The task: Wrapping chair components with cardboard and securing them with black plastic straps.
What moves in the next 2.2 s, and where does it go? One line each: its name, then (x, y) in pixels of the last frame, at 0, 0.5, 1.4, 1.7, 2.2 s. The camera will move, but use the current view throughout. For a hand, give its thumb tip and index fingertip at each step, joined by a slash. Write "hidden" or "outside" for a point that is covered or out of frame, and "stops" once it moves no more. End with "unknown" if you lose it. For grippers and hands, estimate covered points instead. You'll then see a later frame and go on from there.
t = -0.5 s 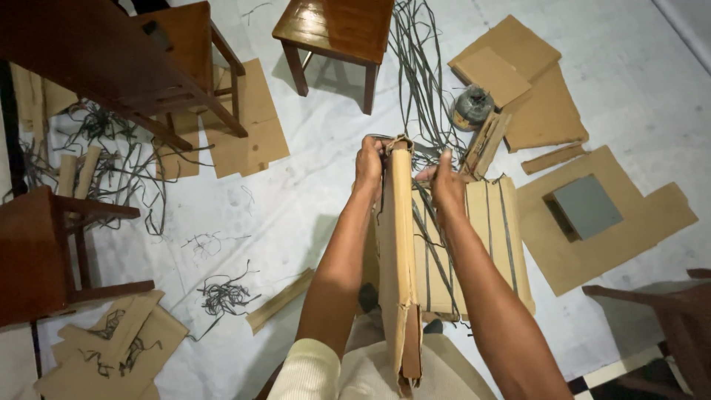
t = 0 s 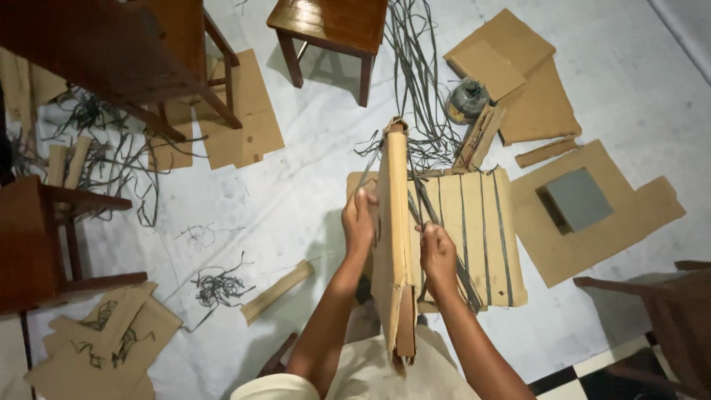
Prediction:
black plastic strap: (417, 191) (411, 261) (401, 333) (406, 342) (393, 347)
left hand: (363, 190)/(377, 191) (360, 273)/(367, 263) (388, 338)/(383, 323) (395, 358)/(392, 350) (388, 366)/(388, 367)
right hand: (430, 224)/(416, 230) (415, 301)/(405, 293) (414, 340)/(419, 325) (414, 339)/(418, 330) (406, 356)/(403, 342)

